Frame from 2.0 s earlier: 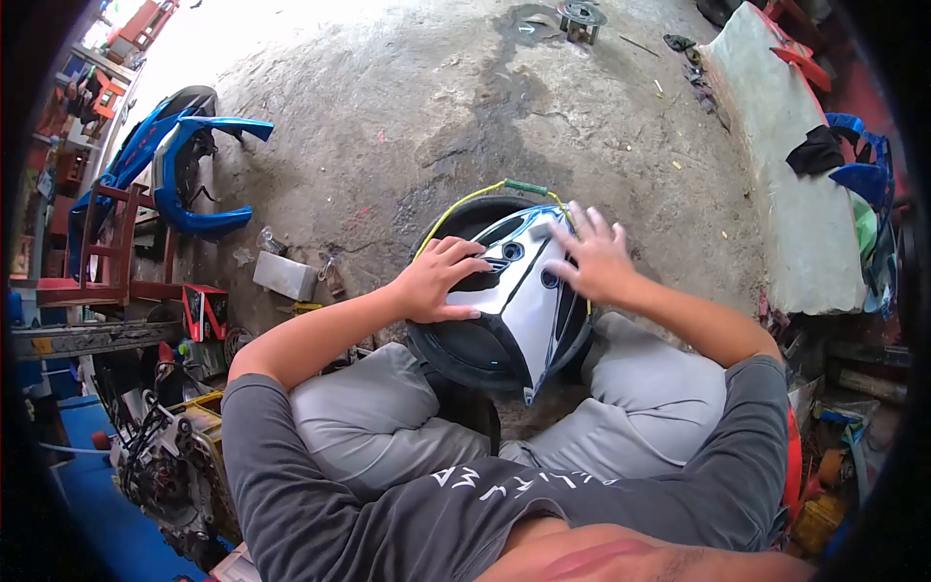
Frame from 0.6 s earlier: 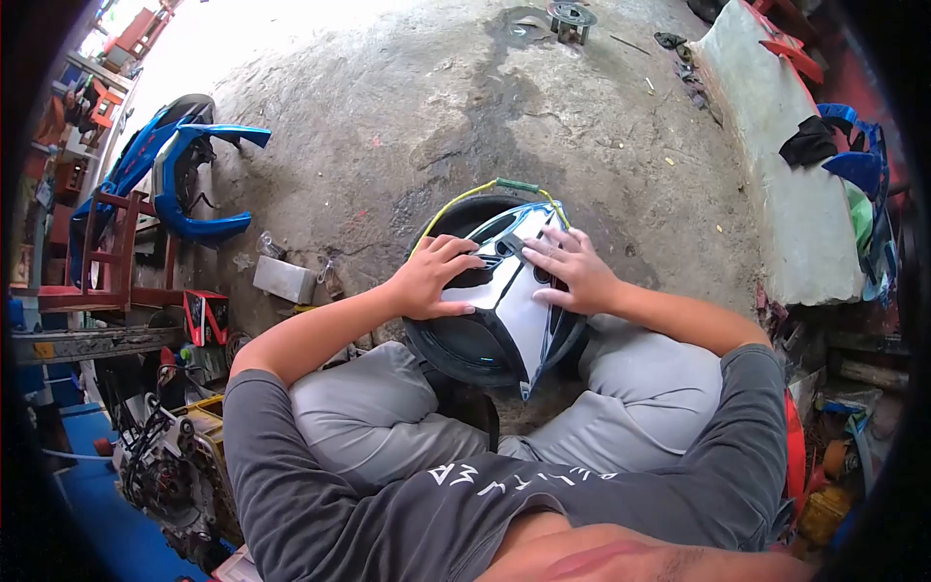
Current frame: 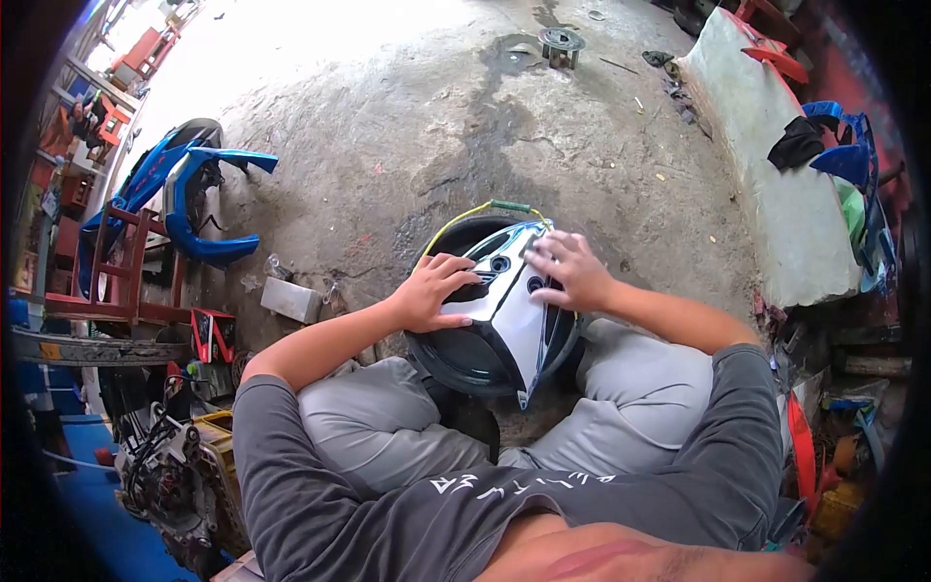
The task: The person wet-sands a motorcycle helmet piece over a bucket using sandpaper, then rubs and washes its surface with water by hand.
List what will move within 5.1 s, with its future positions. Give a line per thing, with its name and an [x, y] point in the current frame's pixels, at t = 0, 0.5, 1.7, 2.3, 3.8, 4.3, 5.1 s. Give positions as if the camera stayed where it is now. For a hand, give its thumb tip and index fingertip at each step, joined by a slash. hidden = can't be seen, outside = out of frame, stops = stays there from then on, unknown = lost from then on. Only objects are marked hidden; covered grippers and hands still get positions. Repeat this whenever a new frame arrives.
small dark piece of sandpaper: [529, 244] [518, 264] hidden hidden hidden [514, 254] hidden
right hand: [535, 299]/[527, 255] [532, 310]/[522, 260] [521, 300]/[512, 254] [525, 274]/[524, 233] [533, 290]/[527, 241] [521, 297]/[517, 259] [520, 299]/[516, 259]

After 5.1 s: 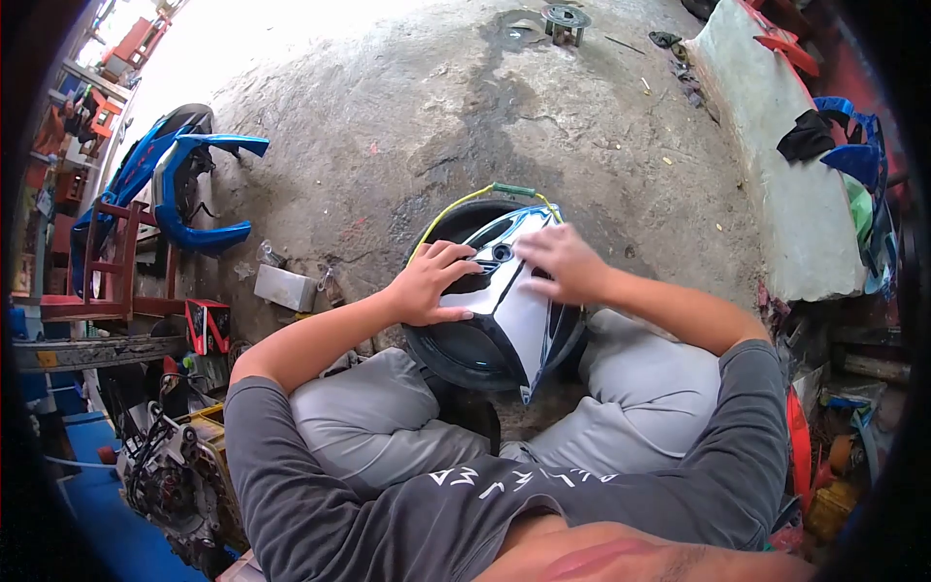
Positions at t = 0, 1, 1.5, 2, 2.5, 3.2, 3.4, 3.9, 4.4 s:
white and blue plastic helmet piece: [515, 291] [515, 302] [519, 313] [513, 309] [525, 304] [525, 308] [524, 308] [523, 315] [520, 316]
small dark piece of sandpaper: hidden [569, 217] [683, 227] [542, 281] [560, 255] [534, 246] [526, 239] [517, 254] [532, 248]
left hand: [467, 317]/[476, 269] [469, 315]/[478, 273] [490, 343]/[480, 299] [511, 330]/[481, 298] [509, 322]/[486, 296] stops
right hand: [524, 290]/[519, 247] [580, 233]/[565, 220] [688, 243]/[679, 209] [540, 291]/[542, 270] [557, 264]/[554, 247] [530, 252]/[533, 244] [524, 244]/[528, 236] [516, 258]/[518, 248] [525, 251]/[522, 236]

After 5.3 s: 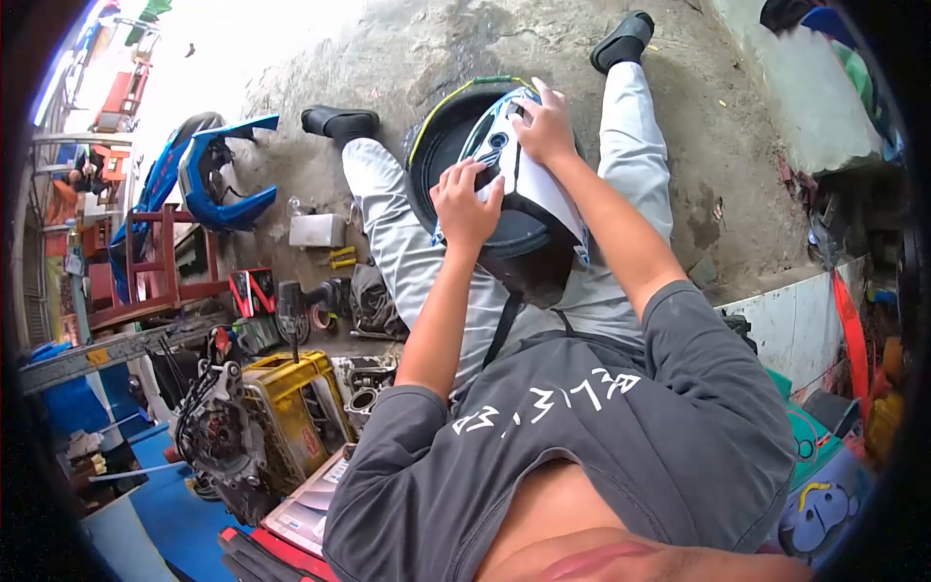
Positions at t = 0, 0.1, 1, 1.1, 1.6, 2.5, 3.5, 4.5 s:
right hand: [513, 114]/[512, 102] [512, 123]/[507, 109] [504, 127]/[507, 116] [502, 122]/[508, 110] [502, 131]/[503, 111] [506, 127]/[510, 111] stops

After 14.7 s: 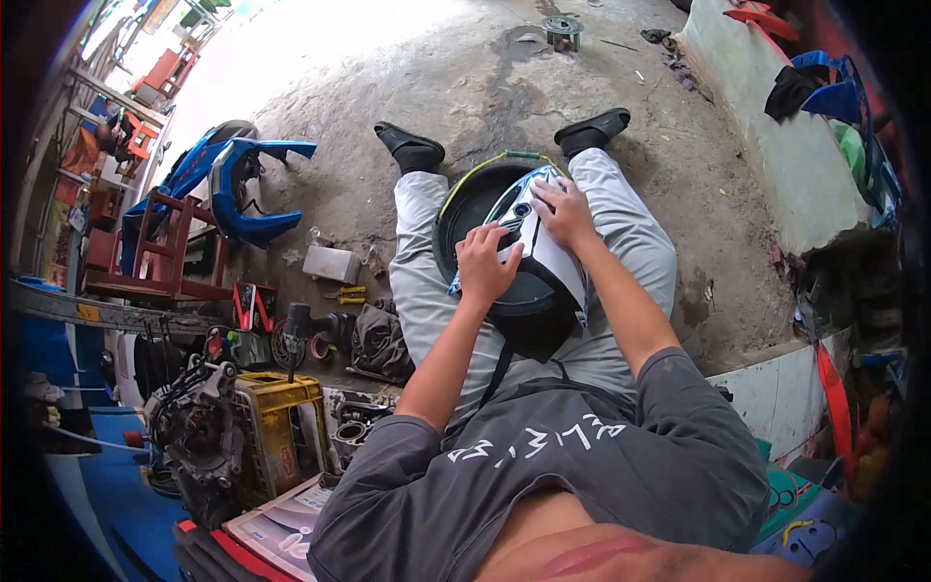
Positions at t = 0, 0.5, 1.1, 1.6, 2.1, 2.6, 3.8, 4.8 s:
right hand: [529, 207]/[532, 190] [529, 222]/[533, 201] [532, 228]/[537, 207] [529, 242]/[534, 216] [516, 185]/[524, 172] [522, 218]/[531, 199] [537, 252]/[539, 233] [522, 186]/[541, 171]

